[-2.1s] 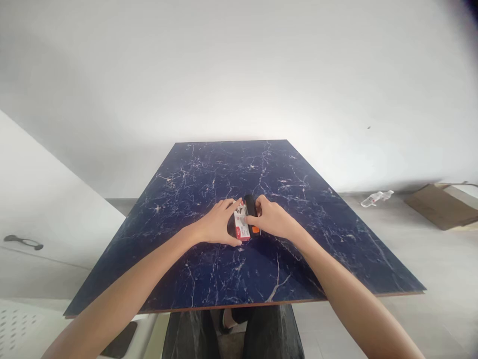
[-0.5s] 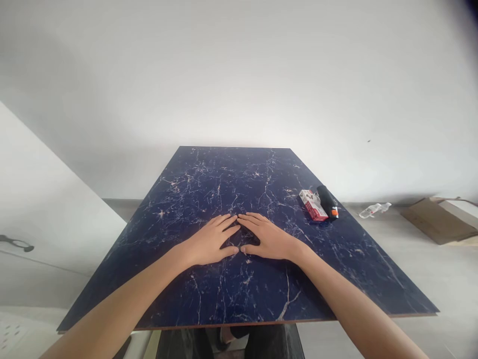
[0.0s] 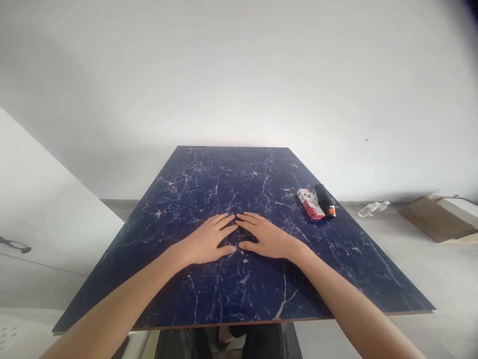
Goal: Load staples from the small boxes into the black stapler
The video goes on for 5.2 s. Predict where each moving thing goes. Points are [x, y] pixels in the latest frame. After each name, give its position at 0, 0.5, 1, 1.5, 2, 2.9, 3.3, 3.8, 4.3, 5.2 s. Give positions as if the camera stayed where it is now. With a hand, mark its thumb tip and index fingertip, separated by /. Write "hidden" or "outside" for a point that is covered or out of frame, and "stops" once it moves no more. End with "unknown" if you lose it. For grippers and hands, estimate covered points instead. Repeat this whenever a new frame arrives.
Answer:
black stapler: [325, 200] [325, 200] [324, 195] [237, 197] [180, 198] [183, 197] [184, 197] [181, 197] [177, 197] [175, 197]
white staple box with picture: [304, 194] [304, 194] [305, 194] [227, 193] [178, 188] stops
red and white staple box: [314, 208] [314, 208] [314, 208] [226, 207] hidden hidden hidden hidden hidden [194, 212]
red and white staple box: [315, 216] [315, 216] [315, 217] [225, 216] hidden hidden hidden hidden hidden hidden
left hand: [235, 249]/[240, 225] [235, 249]/[240, 224] [231, 235]/[236, 221] [205, 204]/[208, 198] [175, 197]/[179, 192] [180, 205]/[181, 199] [180, 205]/[180, 200] [181, 207]/[179, 200] [180, 207]/[175, 203] [194, 220]/[199, 207]
right hand: [240, 246]/[234, 220] [240, 245]/[234, 222] [320, 202]/[327, 199] [232, 200]/[239, 193] [197, 188]/[196, 191] [214, 194]/[204, 194] [210, 194]/[204, 192] [217, 194]/[213, 194] [201, 196]/[199, 194] [211, 182]/[211, 184]

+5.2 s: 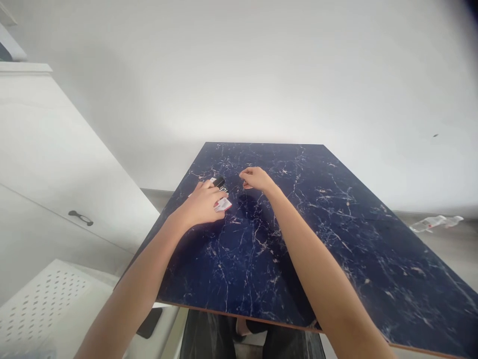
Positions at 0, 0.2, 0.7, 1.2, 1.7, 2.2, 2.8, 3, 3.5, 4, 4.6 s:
black stapler: [219, 183] [219, 183] [219, 183] [219, 183] [219, 183] [219, 183] [219, 183] [213, 186] [233, 199] [259, 216] [259, 218]
white staple box with picture: [211, 181] [211, 181] [211, 181] [211, 181] [211, 181] [211, 181] [211, 181] [217, 183] [233, 188] [258, 205] [259, 204]
red and white staple box: [223, 204] [220, 209] [220, 209] [220, 209] [220, 209] [220, 209] [220, 209] [220, 209] [227, 217] [243, 234] [243, 234]
red and white staple box: hidden hidden hidden [195, 195] [195, 195] [195, 195] [195, 195] [200, 197] [215, 203] [237, 211] [243, 207]
silver strip of staples: hidden [226, 196] [226, 196] [226, 196] [226, 196] [226, 196] [226, 196] [226, 196] [240, 208] [266, 235] [266, 235]
left hand: [224, 213]/[229, 200] [223, 197]/[224, 187] [213, 194]/[214, 176] [280, 249]/[285, 229] [273, 243]/[280, 234] [273, 243]/[278, 237] [248, 212]/[254, 202] [215, 193]/[210, 174] [234, 204]/[236, 190] [238, 216]/[245, 206] [239, 217]/[240, 214]
right hand: [240, 177]/[240, 179] [242, 172]/[241, 174] [251, 183]/[246, 181] [274, 261]/[265, 211] unknown

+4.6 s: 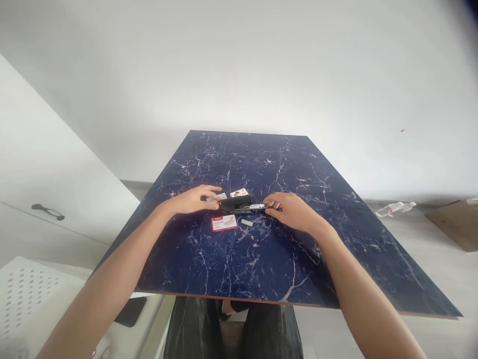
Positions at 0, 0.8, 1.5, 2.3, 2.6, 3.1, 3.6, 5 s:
black stapler: [235, 203] [235, 203] [235, 203] [236, 202] [236, 202] [236, 203] [236, 202] [261, 206]
red and white staple box: [224, 222] [224, 222] [224, 222] [224, 222] [224, 222] [224, 222] [224, 222] [235, 225]
silver strip of staples: [247, 222] [264, 206] [261, 203] [261, 200] [259, 201] [256, 208] hidden hidden
left hand: [220, 205]/[223, 203] [221, 206]/[224, 200] [222, 203]/[227, 195] [222, 204]/[226, 196] [222, 203]/[225, 196] [222, 203]/[225, 197] [220, 208]/[224, 197] [248, 238]/[255, 208]
right hand: [268, 207]/[265, 204] [266, 207]/[267, 209] [263, 207]/[260, 202] [265, 199]/[261, 198] [263, 203]/[261, 198] [262, 209]/[258, 207] [275, 207]/[277, 209] [258, 197]/[266, 200]

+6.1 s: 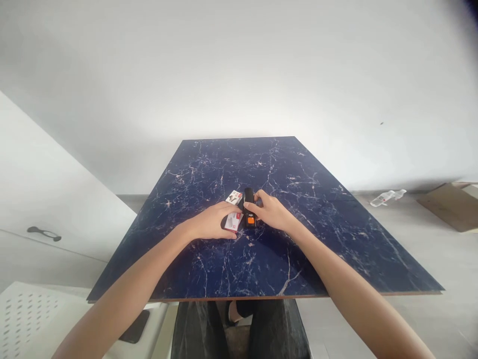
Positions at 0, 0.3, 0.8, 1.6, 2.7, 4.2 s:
black stapler: [249, 207] [250, 207] [250, 206] [269, 194] [333, 181] [333, 181]
white staple box with picture: [234, 197] [234, 197] [236, 197] [258, 195] [314, 177] [314, 177]
red and white staple box: [235, 229] [239, 230] [239, 230] [262, 220] [325, 197] [325, 197]
red and white staple box: [233, 220] [239, 219] [239, 219] [259, 209] [323, 189] [323, 189]
left hand: [236, 236]/[243, 213] [247, 236]/[246, 207] [231, 202]/[241, 193] [259, 225]/[258, 186] [251, 220]/[256, 198] [243, 234]/[246, 206]
right hand: [247, 203]/[255, 204] [248, 205]/[255, 205] [249, 205]/[256, 205] [268, 204]/[272, 193] [255, 222]/[245, 188] [244, 239]/[242, 204]

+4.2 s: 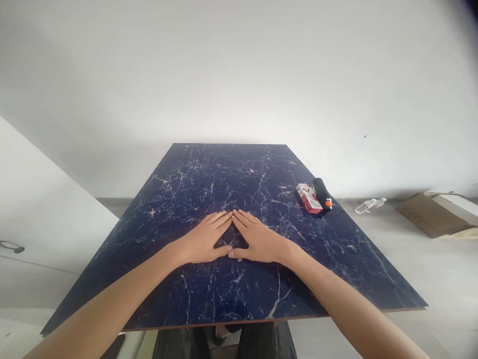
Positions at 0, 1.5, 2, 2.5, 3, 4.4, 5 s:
black stapler: [322, 194] [275, 190] [163, 194] [163, 196] [170, 197] stops
white staple box with picture: [304, 189] [261, 187] [211, 188] [153, 189] stops
red and white staple box: [314, 210] [264, 209] [144, 221] [133, 221] [132, 211] stops
red and white staple box: [312, 202] [264, 200] [210, 202] [148, 205] [149, 204] hidden [141, 193]
left hand: [231, 248]/[236, 218] [193, 202]/[195, 188] [157, 189]/[165, 186] [161, 211]/[166, 196] [163, 210]/[168, 198] [151, 204]/[158, 190] [145, 201]/[146, 190]
right hand: [232, 255]/[231, 215] [274, 195]/[276, 187] [160, 204]/[171, 192] [178, 194]/[166, 182] [188, 188]/[181, 187] [197, 180]/[195, 177] [190, 195]/[186, 191]

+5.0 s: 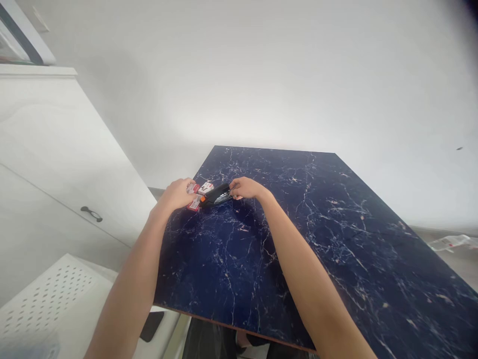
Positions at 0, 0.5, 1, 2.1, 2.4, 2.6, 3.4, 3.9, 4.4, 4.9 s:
red and white staple box: [192, 187] [228, 209] [226, 211] [226, 211] [226, 211] [226, 211] [226, 211] [226, 211] [230, 210] [230, 195]
left hand: [195, 196]/[196, 186] [226, 218]/[234, 207] [213, 202]/[216, 189] [277, 236]/[277, 214] [284, 256]/[290, 243] [281, 264]/[287, 246] [276, 251]/[282, 245] [207, 202]/[210, 191] [233, 218]/[228, 212] [230, 201]/[235, 191]
right hand: [234, 195]/[229, 191] [240, 197]/[236, 191] [245, 197]/[241, 192] [272, 245]/[265, 211] [272, 271]/[265, 219] [265, 279]/[259, 223] [265, 263]/[263, 218] [262, 228]/[257, 217] [241, 195]/[239, 196] [244, 194]/[239, 191]

